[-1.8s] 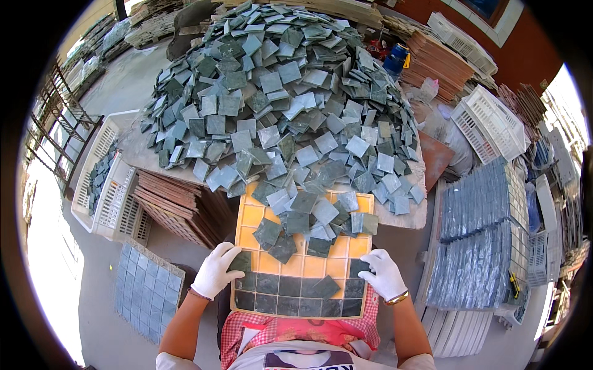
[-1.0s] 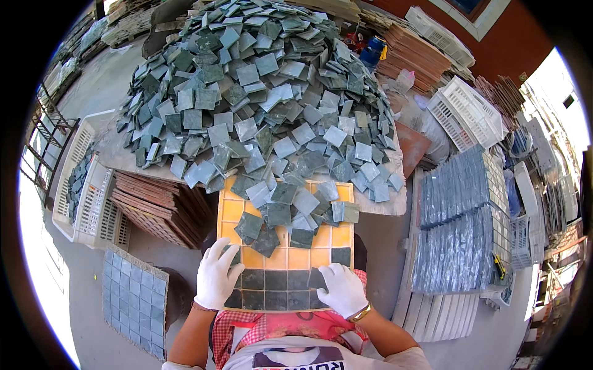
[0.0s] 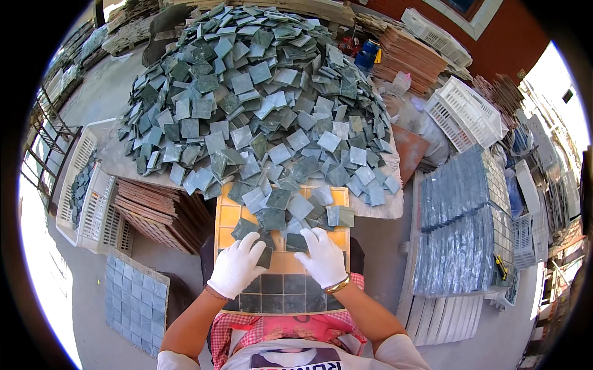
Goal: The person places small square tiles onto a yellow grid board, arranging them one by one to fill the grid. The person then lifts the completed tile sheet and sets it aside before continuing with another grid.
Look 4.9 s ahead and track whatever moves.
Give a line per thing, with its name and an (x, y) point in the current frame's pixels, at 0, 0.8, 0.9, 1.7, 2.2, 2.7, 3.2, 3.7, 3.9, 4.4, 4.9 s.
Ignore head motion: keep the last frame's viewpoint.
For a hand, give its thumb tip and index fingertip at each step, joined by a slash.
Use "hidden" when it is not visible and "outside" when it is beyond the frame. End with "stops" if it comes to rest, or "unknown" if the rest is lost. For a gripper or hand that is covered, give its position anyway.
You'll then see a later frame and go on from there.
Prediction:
dark green square tile: (263, 255) (295, 264) (294, 265) hidden hidden hidden hidden hidden hidden (284, 262) (284, 262)
dark green square tile: (297, 242) (319, 257) (319, 257) (298, 264) stops
dark green square tile: (245, 230) (245, 230) (245, 230) (248, 234) (242, 255) (252, 263) stops
dark green square tile: hidden (264, 245) (264, 245) (263, 244) (274, 260) (271, 263) (271, 263) (271, 263) (271, 263) (271, 263) hidden
mottled dark square tile: hidden hidden hidden hidden (246, 236) (246, 236) (249, 236) (233, 238) stops
dark green square tile: hidden hidden hidden hidden hidden hidden hidden hidden hidden (315, 161) (235, 211)
left hand: (263, 268)/(262, 247) (292, 274)/(293, 257) (292, 273)/(294, 257) (254, 249)/(242, 221) (244, 270)/(245, 243) (251, 275)/(251, 253) (265, 297)/(261, 273) (228, 255)/(222, 233) (251, 251)/(243, 224) (257, 276)/(244, 246) (256, 303)/(244, 276)
right hand: (299, 252)/(305, 234) (325, 252)/(326, 249) (324, 253)/(325, 249) (259, 260)/(275, 240) (284, 269)/(278, 250) (287, 265)/(284, 244) (256, 243)/(249, 226) (240, 241)/(235, 224) (271, 214)/(269, 203) (314, 163)/(321, 155) (239, 207)/(237, 199)

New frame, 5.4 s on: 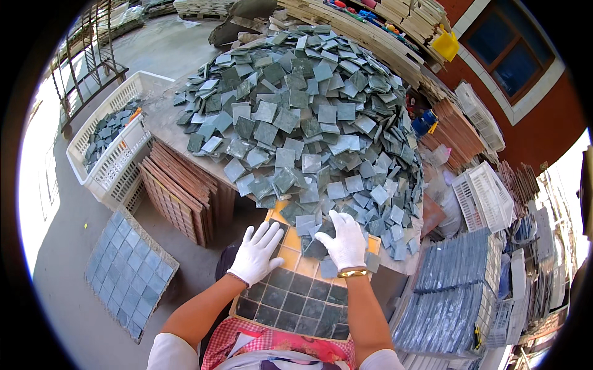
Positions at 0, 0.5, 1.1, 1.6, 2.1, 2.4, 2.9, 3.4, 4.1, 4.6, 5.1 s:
dark green square tile: (316, 248) (291, 256) (292, 258) (197, 198) hidden hidden hidden hidden hidden hidden hidden
dark green square tile: hidden hidden (316, 249) (290, 258) stops
dark green square tile: hidden hidden hidden (333, 256) (305, 265) hidden hidden hidden hidden hidden hidden
gray-green square tile: hidden hidden hidden hidden hidden hidden (327, 248) (343, 296) hidden hidden hidden
left hand: (281, 261)/(279, 232) (271, 284)/(269, 258) (288, 269)/(290, 244) (193, 196)/(191, 194) (252, 247)/(254, 223) (284, 270)/(292, 249) (284, 265)/(291, 247) (305, 266)/(305, 267) (291, 285)/(298, 266) (301, 275)/(305, 261) (318, 273)/(329, 255)
right hand: (318, 233)/(330, 214) (289, 269)/(301, 246) (312, 259)/(325, 237) (322, 266)/(336, 245) (291, 272)/(297, 249) (306, 267)/(309, 242) (316, 261)/(325, 237) (330, 305)/(343, 287) (320, 281)/(326, 263) (353, 293)/(359, 277) (363, 276)/(363, 270)

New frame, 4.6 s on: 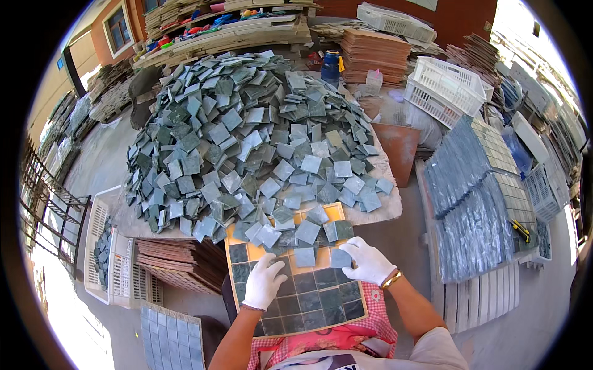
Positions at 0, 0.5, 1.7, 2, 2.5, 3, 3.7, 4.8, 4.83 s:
light gray square tile: (305, 257) (305, 254) (296, 267) (299, 266) stops
dark green square tile: hidden hidden (308, 250) (323, 260) (327, 258) (322, 259) stops
left hand: (287, 277)/(281, 264) (303, 267)/(300, 246) (298, 278)/(290, 257) (299, 281)/(295, 259) (304, 275)/(298, 257) (312, 255)/(308, 225) (266, 194)/(259, 175) (279, 255)/(273, 235) (281, 254)/(275, 234)
right hand: (345, 267)/(342, 249) (347, 246)/(343, 240) (308, 261)/(313, 240) (325, 270)/(321, 248) (323, 274)/(322, 263) (337, 243)/(340, 219) (321, 183)/(333, 160) (336, 239)/(339, 226) (337, 239)/(340, 224)

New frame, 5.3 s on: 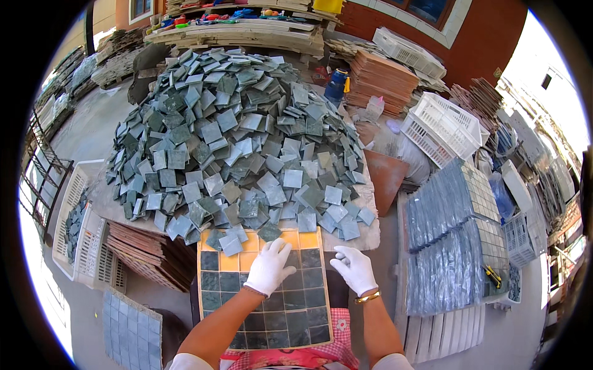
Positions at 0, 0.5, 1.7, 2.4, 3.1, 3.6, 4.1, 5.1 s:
dark green square tile: (270, 232) (271, 231) (270, 261) stops
gray-green square tile: hidden hidden hidden (308, 237) (300, 221) (310, 236) (309, 238) (289, 233)
left hand: (292, 269)/(290, 247) (301, 293)/(302, 275) (243, 255)/(232, 235) stops
right hand: (332, 261)/(336, 249) (273, 242)/(281, 228) (288, 214)/(285, 207) (314, 241)/(313, 227) (298, 229)/(313, 218) (312, 240)/(316, 222) (311, 245)/(311, 230) (299, 226)/(297, 220)

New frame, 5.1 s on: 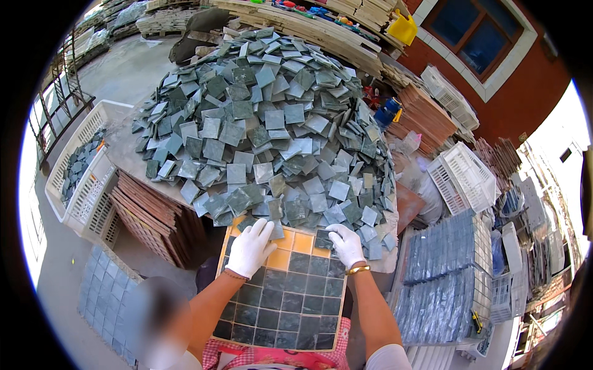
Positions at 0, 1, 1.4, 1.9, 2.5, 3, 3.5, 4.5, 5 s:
gray-green square tile: (323, 240) (317, 246) (325, 247) (336, 248) stops
gray square tile: (274, 230) (274, 254) (280, 260) (236, 253) (236, 253) (236, 253) (236, 253) (236, 253) hidden
dark green square tile: (296, 213) (296, 213) (293, 213) (266, 227) (243, 249) (234, 248) (231, 247) (219, 243) hidden
dark green square tile: hidden hidden hidden hidden hidden hidden hidden (284, 209) (267, 232)
left hand: (273, 246)/(271, 226) (273, 250)/(275, 243) (276, 253)/(283, 237) (193, 301)/(193, 287) (175, 280)/(182, 257) (157, 282)/(170, 253) (139, 280)/(158, 243) (58, 242)/(87, 169) (245, 245)/(247, 235)
right hand: (327, 235)/(327, 229) (315, 247)/(318, 237) (292, 229)/(294, 200) (281, 240)/(278, 214) (264, 259)/(267, 242) (254, 257)/(269, 241) (250, 238)/(253, 221) (287, 213)/(284, 197) (273, 232)/(273, 220)

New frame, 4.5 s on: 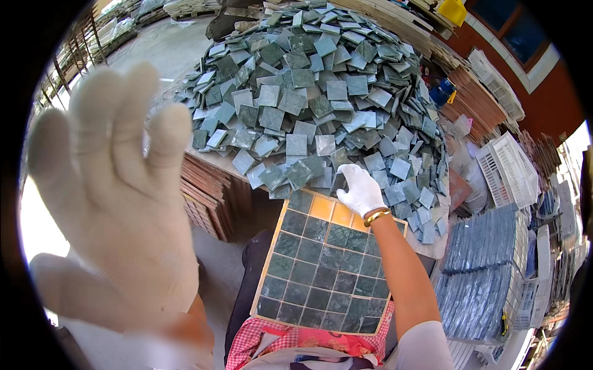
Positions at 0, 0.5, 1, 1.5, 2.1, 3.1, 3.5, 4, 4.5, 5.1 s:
dark green square tile: (341, 183) (323, 207) (318, 208) (318, 208) (318, 208) (318, 208) hidden hidden hidden hidden
dark green square tile: hidden hidden (344, 190) (351, 195) (338, 214) (332, 214) hidden hidden hidden hidden
gray-green square tile: hidden hidden hidden hidden hidden (352, 183) (380, 187) (370, 175) hidden hidden
left hand: (70, 242)/(109, 129) (297, 221)/(300, 210) (315, 230)/(311, 209) (316, 227)/(313, 207) (337, 255)/(346, 229) (342, 275)/(337, 239) (347, 240)/(347, 210) (349, 237)/(344, 205) stops
right hand: (341, 187)/(340, 171) (327, 207)/(327, 194) (343, 205)/(347, 189) (353, 196)/(354, 189) (347, 216)/(341, 203) (345, 190)/(352, 175) (371, 195)/(382, 175) (365, 183)/(369, 165) (373, 181)/(375, 179) (359, 182)/(368, 172)

